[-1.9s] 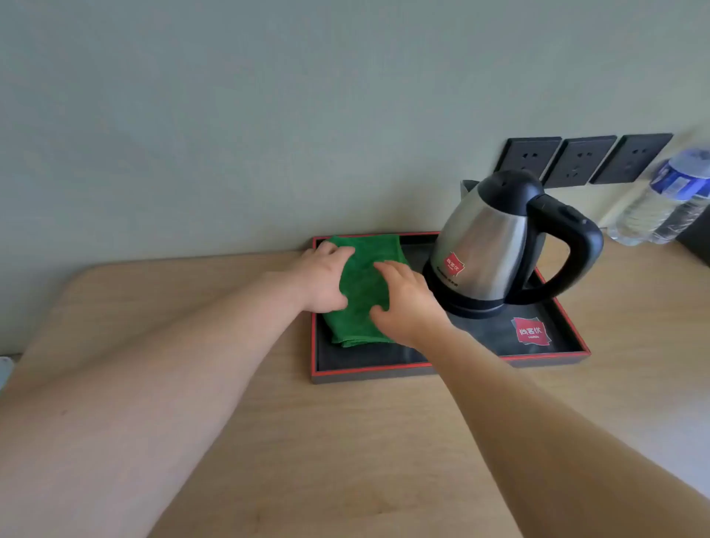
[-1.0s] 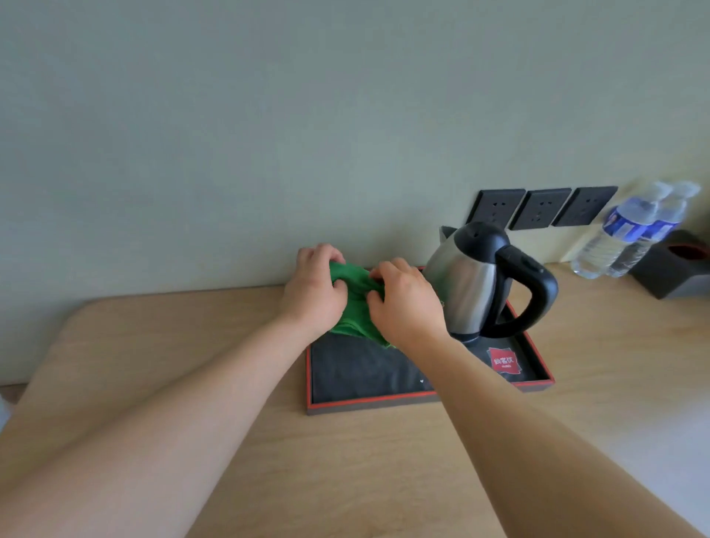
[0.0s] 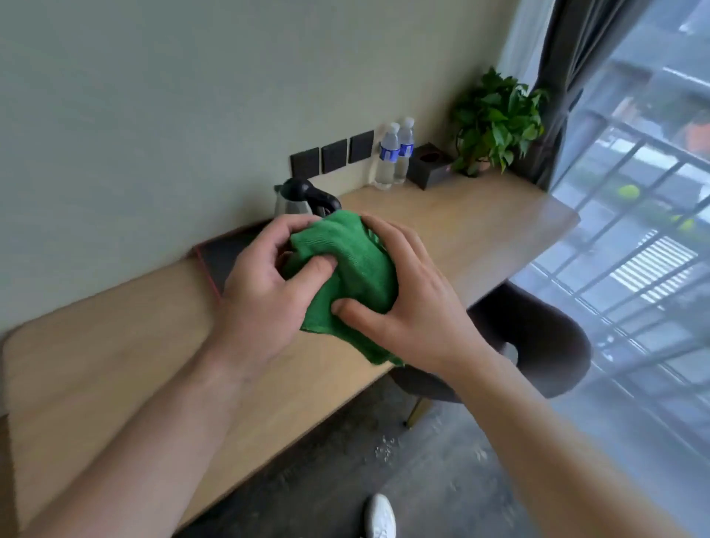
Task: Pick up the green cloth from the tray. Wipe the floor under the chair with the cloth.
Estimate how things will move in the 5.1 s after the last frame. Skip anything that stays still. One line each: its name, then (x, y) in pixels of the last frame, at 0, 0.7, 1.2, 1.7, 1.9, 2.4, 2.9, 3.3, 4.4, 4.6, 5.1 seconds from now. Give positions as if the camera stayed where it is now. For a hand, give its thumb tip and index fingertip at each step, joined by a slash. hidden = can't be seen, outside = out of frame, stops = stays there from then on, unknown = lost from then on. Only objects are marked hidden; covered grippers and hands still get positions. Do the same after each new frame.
green cloth: (346, 277) (427, 447) (421, 491) (405, 458) (399, 424) (360, 422) (357, 427) (362, 433) (389, 435) (385, 447) (392, 459)
left hand: (332, 255)/(334, 227) (422, 444)/(415, 433) (401, 476)/(410, 472) (386, 438)/(391, 436) (365, 413)/(369, 410) (348, 429)/(355, 419) (351, 443)/(357, 418) (348, 430)/(353, 421) (352, 441)/(365, 416) (349, 434)/(365, 416) (347, 432)/(365, 415)
right hand: (338, 303)/(364, 216) (423, 452)/(432, 432) (424, 479)/(417, 476) (407, 456)/(407, 450) (394, 424)/(396, 412) (350, 445)/(352, 422) (356, 439)/(358, 425) (356, 443)/(354, 430) (391, 448)/(387, 435) (390, 456)/(389, 448) (396, 463)/(397, 459)

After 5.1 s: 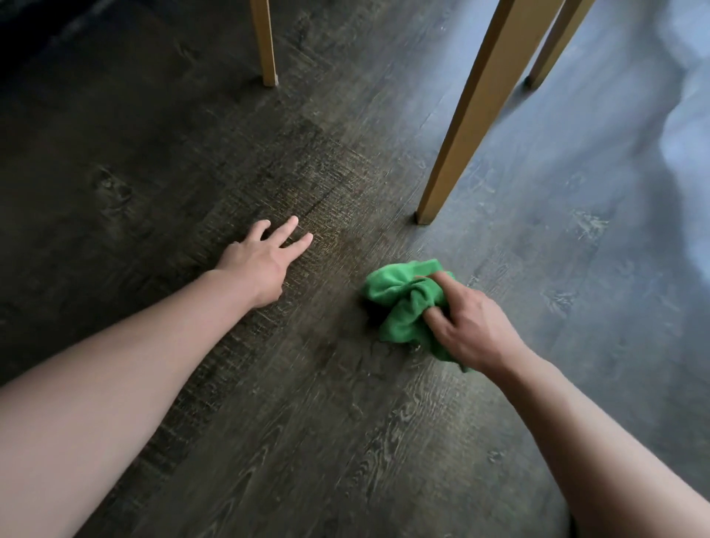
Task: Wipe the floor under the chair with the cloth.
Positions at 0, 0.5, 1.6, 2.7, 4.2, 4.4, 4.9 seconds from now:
green cloth: (413, 303) (363, 298) (345, 268) (310, 199) (381, 331) (369, 325) (333, 316)
left hand: (276, 285)/(310, 230) (281, 290)/(304, 232) (310, 384)/(254, 304) (311, 383)/(252, 305) (292, 404)/(256, 309) (294, 403)/(254, 309) (281, 401)/(249, 310)
right hand: (429, 308)/(427, 298) (344, 323)/(343, 296) (341, 285)/(356, 258) (308, 180)/(316, 172) (394, 313)/(392, 305) (365, 353)/(379, 296) (341, 355)/(320, 299)

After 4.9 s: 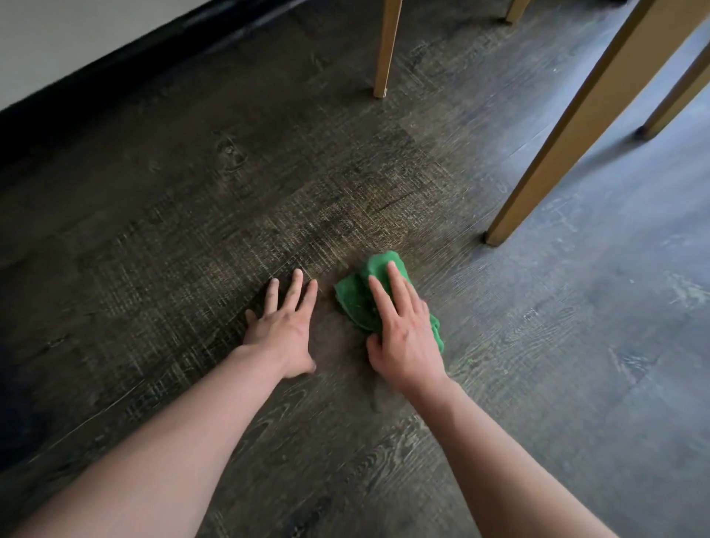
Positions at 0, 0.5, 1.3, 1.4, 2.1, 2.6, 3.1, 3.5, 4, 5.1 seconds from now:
green cloth: (380, 302) (397, 377) (384, 322) (389, 299) (385, 303) (402, 299) (369, 313) (415, 229) (397, 320) (395, 284)
left hand: (312, 368)/(308, 277) (312, 374)/(295, 283) (335, 372)/(317, 284) (335, 373)/(317, 285) (340, 371)/(317, 283) (339, 370)/(317, 282) (333, 371)/(317, 283) (334, 370)/(317, 283) (334, 367)/(307, 284) (313, 308)/(296, 264)
right hand: (379, 341)/(373, 284) (412, 402)/(379, 406) (381, 360)/(378, 352) (392, 328)/(389, 320) (385, 333)/(382, 320) (433, 280)/(437, 247) (366, 351)/(366, 306) (417, 246)/(416, 209) (411, 338)/(393, 312) (400, 307)/(397, 275)

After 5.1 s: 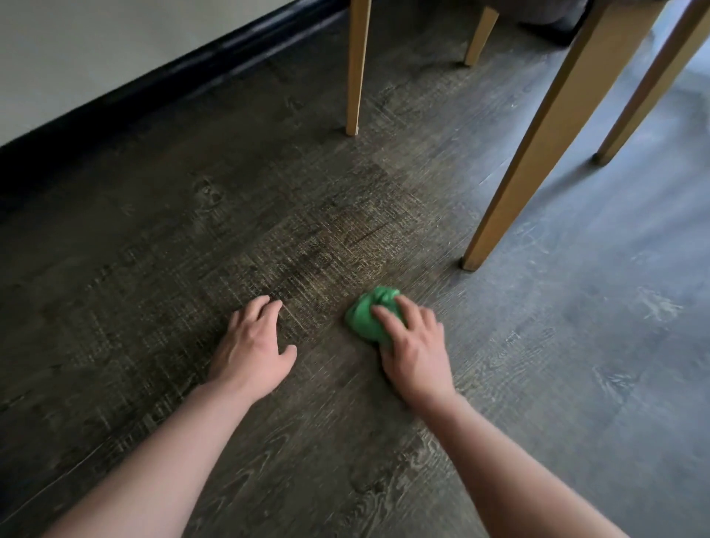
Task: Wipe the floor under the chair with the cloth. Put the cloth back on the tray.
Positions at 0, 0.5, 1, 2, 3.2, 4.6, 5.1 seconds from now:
green cloth: (376, 316) (301, 292) (353, 312) (375, 305) (361, 303) hidden hidden
left hand: (293, 346)/(275, 301) (311, 373)/(288, 314) (341, 390)/(319, 312) (341, 390)/(320, 311) (355, 279)/(365, 273) unknown
right hand: (383, 340)/(377, 307) (314, 316)/(300, 286) (362, 339)/(355, 306) (387, 332)/(375, 300) (359, 294)/(352, 246) unknown

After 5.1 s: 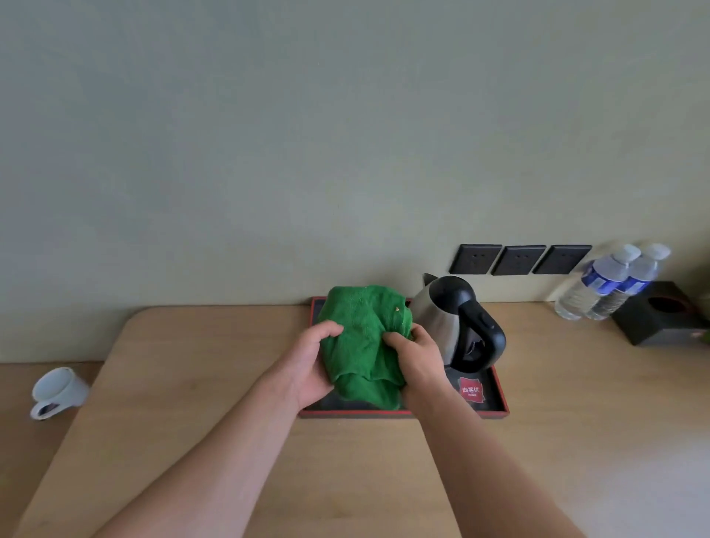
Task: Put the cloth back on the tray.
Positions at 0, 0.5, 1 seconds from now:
left hand: (344, 332)/(360, 332) (344, 343)/(317, 313) (349, 366)/(345, 326)
right hand: (383, 340)/(386, 331) (375, 343)/(388, 320) (361, 367)/(357, 327)

